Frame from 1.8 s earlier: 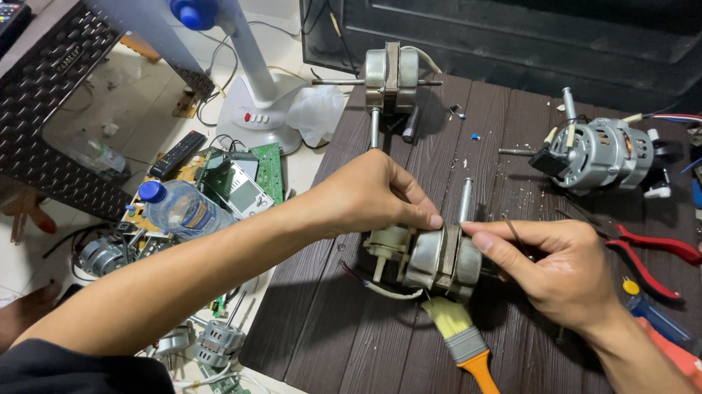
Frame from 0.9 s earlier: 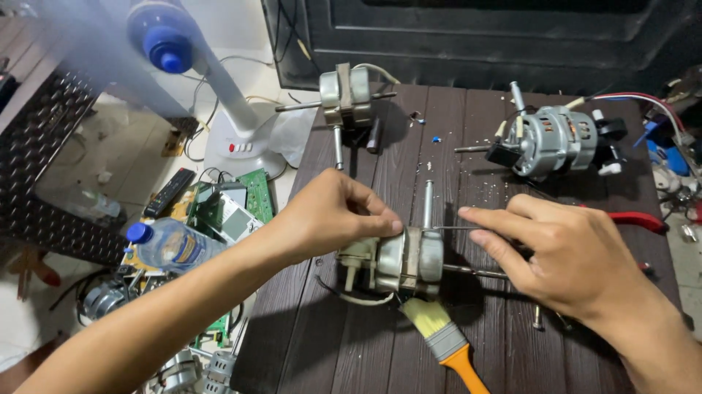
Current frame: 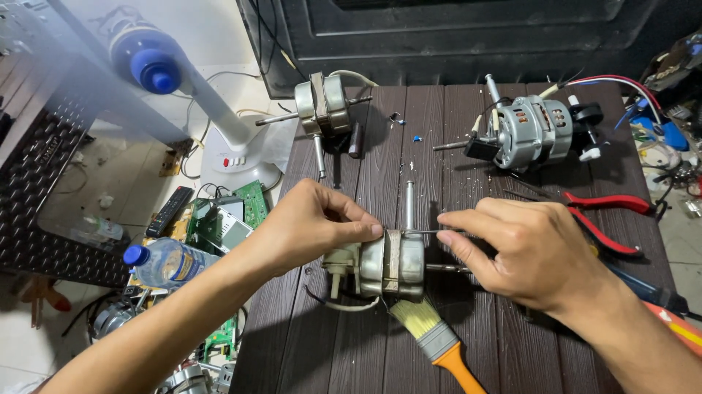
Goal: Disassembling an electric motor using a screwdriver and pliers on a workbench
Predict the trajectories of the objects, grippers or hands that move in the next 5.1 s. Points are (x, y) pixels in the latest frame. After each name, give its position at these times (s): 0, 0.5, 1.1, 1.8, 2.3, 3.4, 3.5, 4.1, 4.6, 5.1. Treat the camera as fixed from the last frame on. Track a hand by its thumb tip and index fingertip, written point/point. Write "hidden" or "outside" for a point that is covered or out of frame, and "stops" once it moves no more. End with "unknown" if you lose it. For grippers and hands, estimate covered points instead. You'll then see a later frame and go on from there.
small red-handled screwdriver: (450, 231) (462, 229) (483, 223) (480, 234) (484, 230) (488, 238) (485, 231) (485, 235) (496, 245) (497, 237)
left hand: (375, 232)/(375, 236) (374, 232)/(372, 239) (370, 232)/(367, 236) (371, 235)/(371, 230) (372, 230)/(372, 224) (374, 230)/(377, 224) (371, 229)/(376, 225) (366, 235)/(373, 230) (360, 249)/(369, 232) (367, 236)/(369, 230)
right hand: (449, 237)/(450, 224) (475, 234)/(466, 225) (491, 240)/(476, 218) (495, 226)/(485, 241) (502, 238)/(495, 219) (511, 223)/(517, 263) (513, 238)/(501, 220) (511, 243)/(510, 238) (512, 251)/(503, 243) (514, 255)/(511, 225)

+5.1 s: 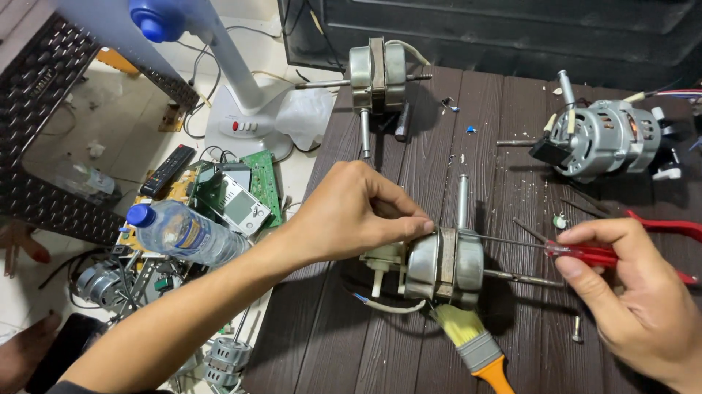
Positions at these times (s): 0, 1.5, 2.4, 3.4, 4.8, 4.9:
left hand: (424, 229)/(424, 221) (419, 237)/(421, 237) (420, 235)/(421, 237) (428, 237)/(425, 237) stops
right hand: (568, 271)/(570, 238) (567, 250)/(561, 241) (566, 260)/(560, 242) (577, 240)/(573, 269) (566, 254)/(566, 243) (562, 250)/(561, 257)

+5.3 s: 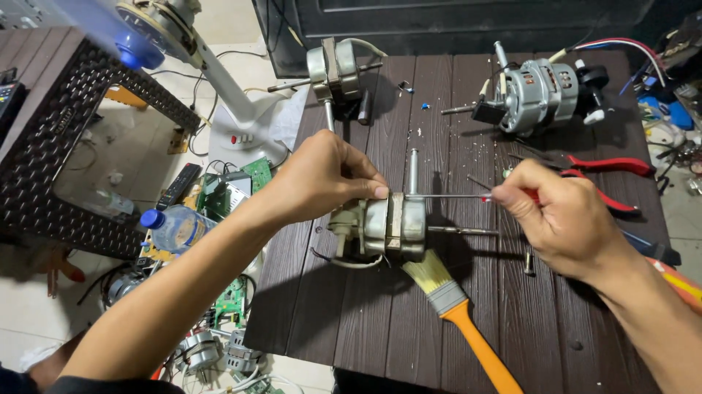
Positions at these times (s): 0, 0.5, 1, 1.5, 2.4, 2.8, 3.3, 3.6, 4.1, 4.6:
silver fan motor with cream plastic gearbox: (393, 224) (392, 221) (389, 221) (391, 226) (392, 232) (388, 233) (384, 239) (383, 246) (396, 222) (398, 225)
small red-handled screwdriver: (488, 197) (489, 191) (484, 197) (488, 201) (472, 229) (466, 229) (452, 217) (452, 228) (459, 217) (457, 221)
left hand: (381, 194)/(381, 191) (379, 193)/(377, 191) (375, 194)/(373, 193) (376, 195)/(380, 191) (383, 202)/(388, 195) (383, 204)/(384, 200) (376, 204)/(382, 200) (369, 188)/(378, 219) (419, 256)/(391, 193) (426, 258)/(397, 192)
right hand: (501, 192)/(509, 204) (502, 201)/(498, 185) (496, 212)/(501, 186) (502, 205)/(503, 206) (477, 230)/(480, 232) (470, 237)/(469, 229) (458, 224)/(456, 224) (461, 233)/(461, 228) (482, 223)/(474, 212) (470, 231)/(467, 242)

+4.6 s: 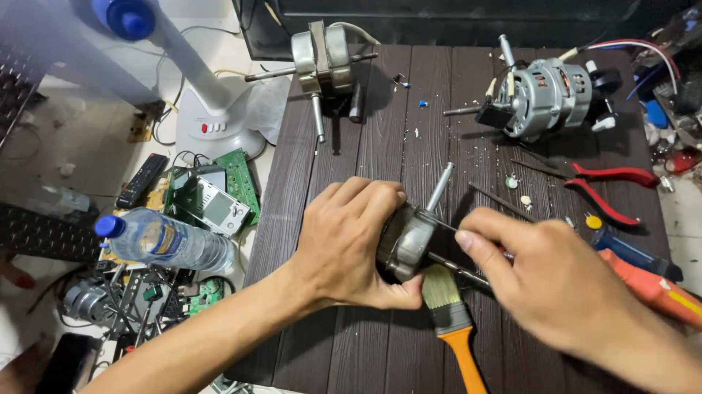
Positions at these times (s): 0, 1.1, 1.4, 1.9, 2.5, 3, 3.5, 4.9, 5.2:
silver fan motor with cream plastic gearbox: (399, 241) (401, 237) (403, 241) (400, 235) (404, 221) (404, 205) (412, 206) (417, 211) (418, 213)
small red-handled screwdriver: (458, 232) (443, 221) (441, 223) (532, 205) (573, 269) (541, 267) (563, 280) (541, 277) (547, 276)
silver bolt: (545, 283) (545, 283) (545, 283) (545, 283) (545, 283) (545, 283) (545, 283) hidden (505, 268)
left hand: (430, 277)/(398, 205) (432, 268)/(396, 202) (433, 274)/(397, 204) (422, 285)/(410, 194) (427, 267)/(405, 172) (441, 251)/(395, 151) (435, 240)/(387, 157) (398, 251)/(397, 178) (400, 255)/(397, 177)
right hand: (473, 244)/(468, 254) (458, 220)/(482, 237) (453, 230)/(478, 261) (541, 224)/(525, 210) (567, 296)/(563, 264) (541, 293)/(538, 282) (546, 297)/(535, 277) (538, 291)/(529, 260) (518, 287)/(519, 253)

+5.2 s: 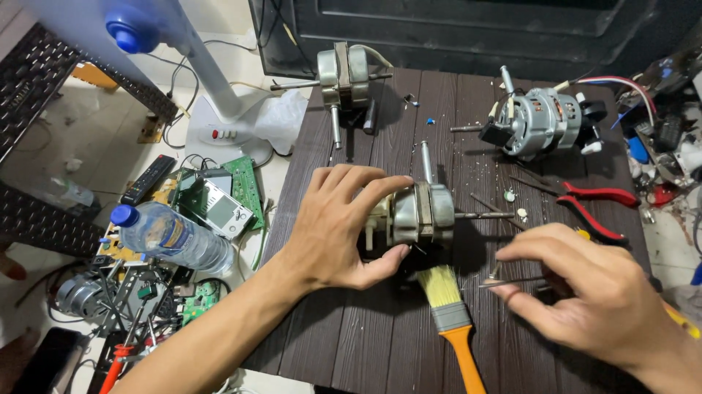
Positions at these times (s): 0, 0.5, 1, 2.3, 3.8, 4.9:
silver fan motor with cream plastic gearbox: (421, 214) (422, 213) (421, 218) (412, 205) stops
small red-handled screwdriver: (532, 280) (483, 276) (481, 276) (497, 256) (461, 266) (456, 264)
orange-handled paintbrush: (451, 317) (451, 317) (451, 317) (457, 280) stops
silver bolt: (495, 273) (487, 277) (491, 283) (446, 254) (425, 260) (423, 254)
left hand: (402, 251)/(405, 180) (372, 231)/(387, 194) (394, 246)/(395, 195) (429, 257)/(431, 241) (415, 248)/(416, 242) (412, 252)/(408, 246)
right hand: (506, 290)/(509, 257) (495, 284)/(482, 268) (494, 293)/(485, 278) (468, 272)/(459, 261) (441, 274)/(432, 255) (447, 266)/(438, 249)

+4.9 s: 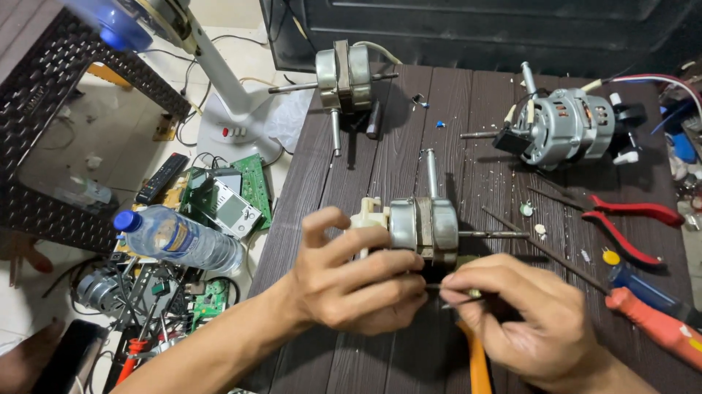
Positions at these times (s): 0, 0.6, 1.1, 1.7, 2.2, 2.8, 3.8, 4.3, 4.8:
small red-handled screwdriver: (472, 300) (488, 276) (480, 259) (472, 277) (468, 279) (471, 279) (471, 287) stops
silver bolt: (433, 287) (444, 260) (433, 258) (430, 257) (430, 258) (433, 255) (430, 258) (433, 255) (426, 257)
left hand: (420, 286)/(416, 280) (407, 258)/(407, 252) (401, 254)/(399, 249) (401, 252)/(402, 243) (402, 257)/(397, 249) (398, 250)/(400, 249) (395, 255)/(395, 253) (397, 259)/(398, 251) (393, 262)/(402, 253)
right hand: (462, 301)/(451, 282) (463, 270)/(461, 257) (452, 271)/(451, 260) (450, 271)/(448, 256) (454, 275)/(447, 258) (453, 270)/(449, 256) (451, 269)/(447, 257) stops

